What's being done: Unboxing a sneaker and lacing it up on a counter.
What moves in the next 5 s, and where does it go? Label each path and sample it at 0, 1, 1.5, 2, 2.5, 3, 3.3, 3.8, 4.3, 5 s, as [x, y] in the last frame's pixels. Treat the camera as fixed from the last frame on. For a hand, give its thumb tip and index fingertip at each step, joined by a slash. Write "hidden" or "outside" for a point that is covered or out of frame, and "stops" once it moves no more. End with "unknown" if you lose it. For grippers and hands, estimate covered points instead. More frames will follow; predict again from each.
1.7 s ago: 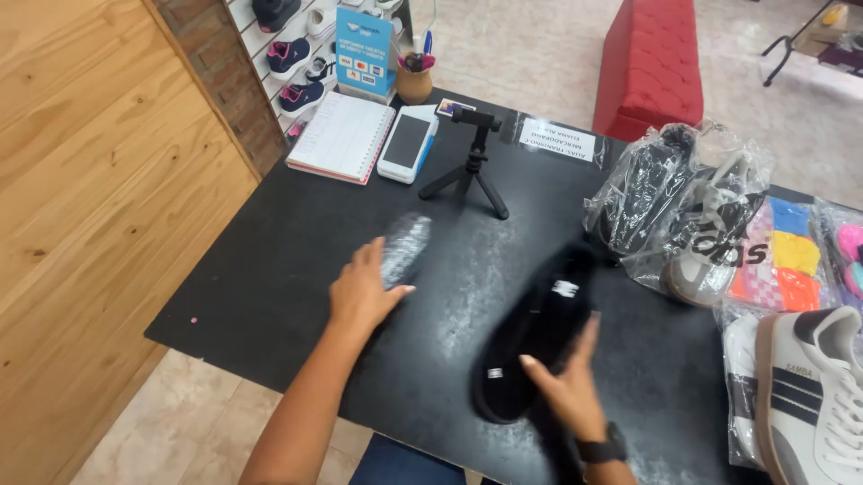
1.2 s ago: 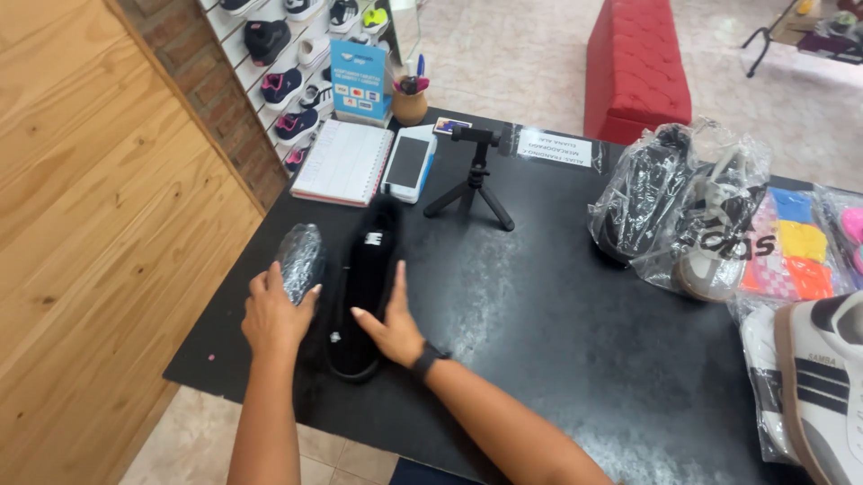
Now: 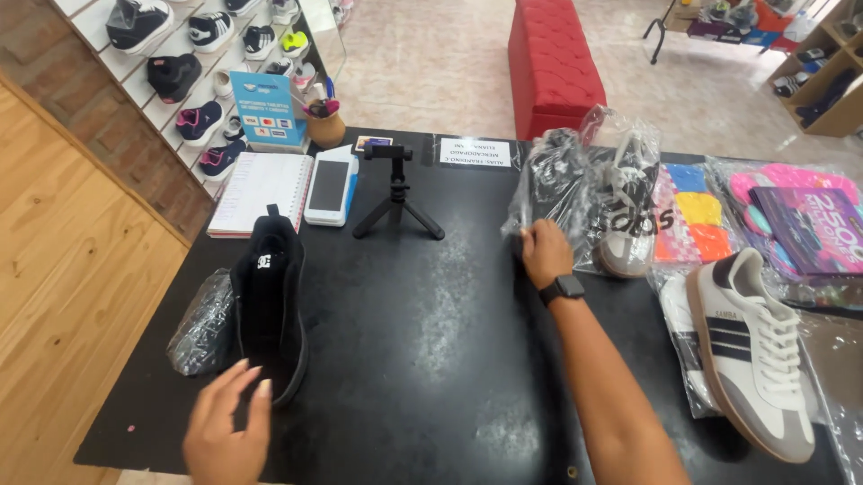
black sneaker with laces: [554, 191] [509, 339] [519, 313] [518, 305] [501, 310] [501, 310] [501, 310] [480, 358] [485, 352] [577, 370]
clear plastic shoe bag: [552, 186] [507, 325] [519, 300] [518, 297] [509, 303] [504, 307] [507, 309] [488, 368] [487, 357] [605, 367]
left hand: [261, 381]/[256, 367] [476, 369]/[469, 336] [499, 394]/[489, 389] [504, 382]/[491, 379] [441, 363]/[435, 363] [489, 403]/[502, 378] [458, 395]/[455, 391] [461, 398]/[450, 367] [447, 400]/[430, 371] [483, 422]/[452, 400]
right hand: [524, 230]/[534, 239] [516, 366]/[528, 340] [528, 395]/[532, 382] [519, 373]/[525, 369] [558, 365]/[562, 367] [507, 374]/[519, 352] [531, 346]/[532, 346] [530, 328]/[527, 324] [535, 280]/[539, 298] [759, 286]/[752, 313]

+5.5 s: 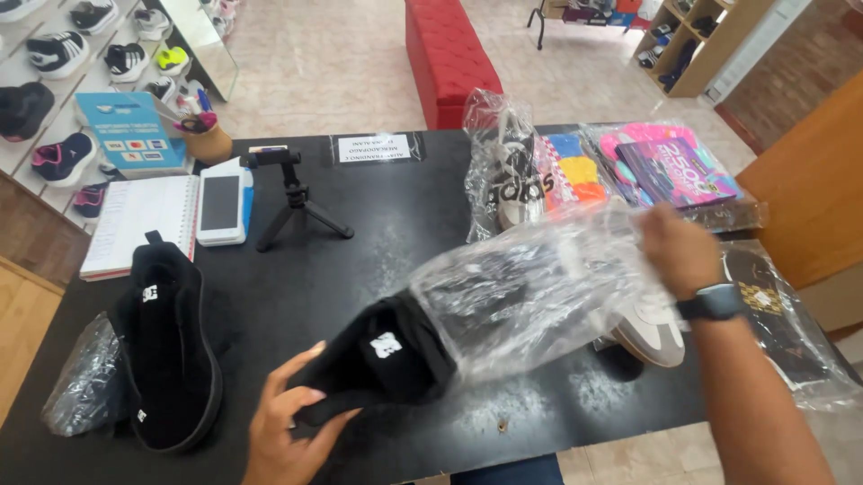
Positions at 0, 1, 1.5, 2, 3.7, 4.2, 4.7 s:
black sneaker with laces: [425, 337] [405, 329] [437, 346] [432, 357] [413, 382] [384, 363] [379, 358]
clear plastic shoe bag: [533, 290] [668, 248] stops
left hand: [355, 412]/[316, 397] [380, 394]/[354, 382] [456, 460]/[436, 407] [381, 370]/[371, 347] [349, 353]/[330, 327] [307, 361]/[350, 332] [295, 365]/[336, 327]
right hand: [643, 220]/[657, 223] [737, 352]/[787, 355] [459, 380]/[469, 335] [491, 397]/[479, 345] unknown

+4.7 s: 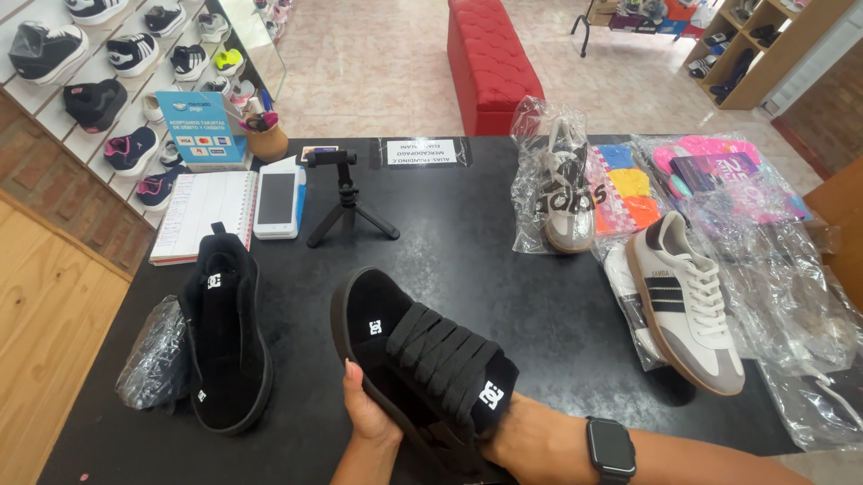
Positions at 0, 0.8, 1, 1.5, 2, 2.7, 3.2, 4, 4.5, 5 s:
black sneaker with laces: [429, 364] [460, 395] [490, 392] [486, 395] [490, 395] [491, 398] [489, 400] [489, 395] [489, 390] [489, 384]
left hand: [349, 364]/[387, 330] [419, 442]/[414, 416] [414, 432]/[427, 396] [457, 351]/[461, 345] [466, 371]/[451, 363] [467, 354]/[459, 345] [469, 362]/[478, 344] [448, 350]/[437, 381] [463, 367]/[460, 395] [458, 354]/[455, 382]

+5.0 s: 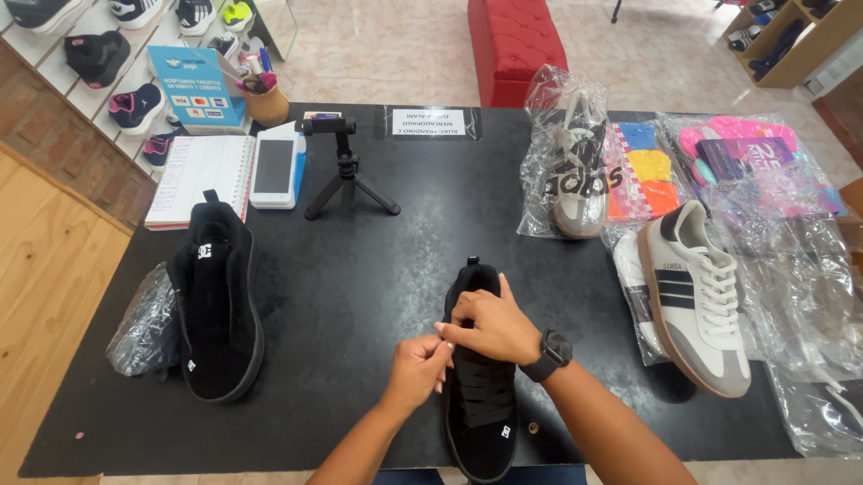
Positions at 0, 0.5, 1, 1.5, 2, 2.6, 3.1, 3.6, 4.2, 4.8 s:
left hand: [452, 340]/[447, 368] [445, 369]/[431, 395] [453, 347]/[438, 368] [443, 346]/[438, 371] [437, 329]/[441, 353] [417, 352]/[423, 378] [480, 343]/[477, 341] [512, 367]/[528, 319] [515, 365]/[523, 326] [521, 375]/[518, 326]
right hand: [436, 326]/[465, 341] [441, 327]/[458, 336] [435, 323]/[462, 338] [434, 329]/[459, 338] [434, 353]/[456, 337] [445, 329]/[458, 324] [532, 317]/[527, 341] [500, 338]/[509, 353] [515, 337]/[510, 347] [506, 342]/[522, 363]

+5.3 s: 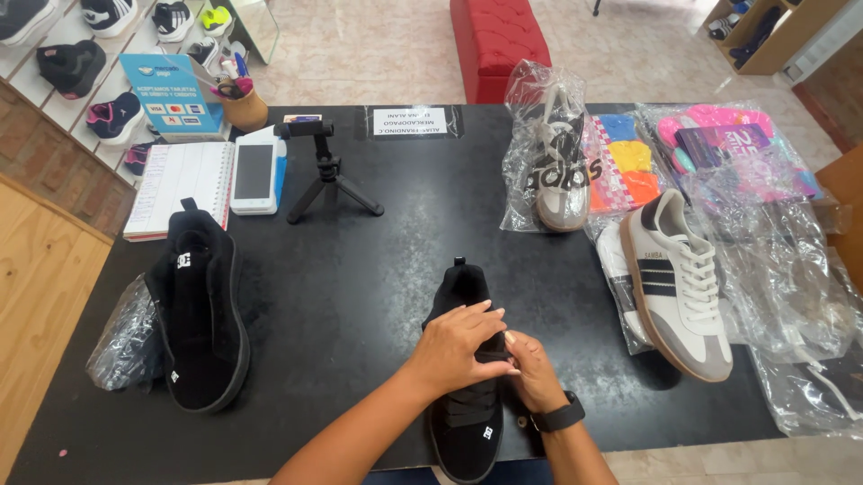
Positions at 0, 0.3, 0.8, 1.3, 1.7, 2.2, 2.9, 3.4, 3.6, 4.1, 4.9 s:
black sneaker with laces: [462, 373] [461, 371] [463, 373] [461, 371] [459, 365] [458, 336] [462, 350] stops
left hand: [513, 369]/[502, 327] [494, 334]/[492, 317] [491, 317]/[477, 329] [482, 310]/[474, 327] [438, 342]/[432, 314] [445, 342]/[421, 313] [475, 267]/[474, 276] [450, 322]/[429, 346] [444, 321]/[438, 339] [455, 353]/[439, 373] [449, 353]/[428, 381]
right hand: [505, 335]/[514, 357] [498, 333]/[511, 357] [483, 334]/[510, 343] [499, 338]/[510, 358] [512, 336]/[509, 358] [508, 302]/[495, 316] [491, 251]/[485, 236] [481, 281]/[486, 252] [432, 344]/[431, 308] [452, 354]/[441, 313] [443, 362]/[439, 310]

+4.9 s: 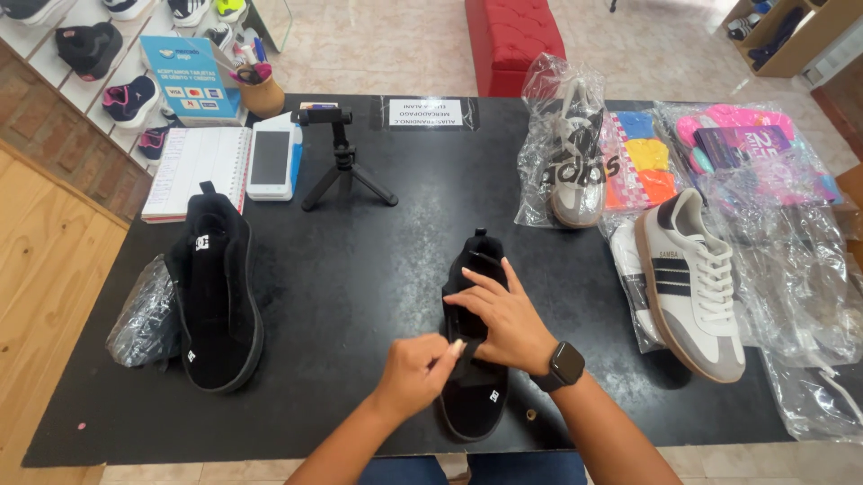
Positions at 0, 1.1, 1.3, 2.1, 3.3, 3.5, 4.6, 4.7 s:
left hand: [460, 342]/[438, 368] [443, 320]/[439, 345] [383, 279]/[401, 293] [508, 360]/[487, 296] [505, 352]/[479, 296] stops
right hand: [453, 351]/[451, 299] [450, 343]/[447, 306] [457, 360]/[451, 288] [508, 328]/[513, 326] [512, 342]/[539, 359] [515, 387]/[544, 404] [517, 318]/[526, 336] [513, 321]/[523, 337]

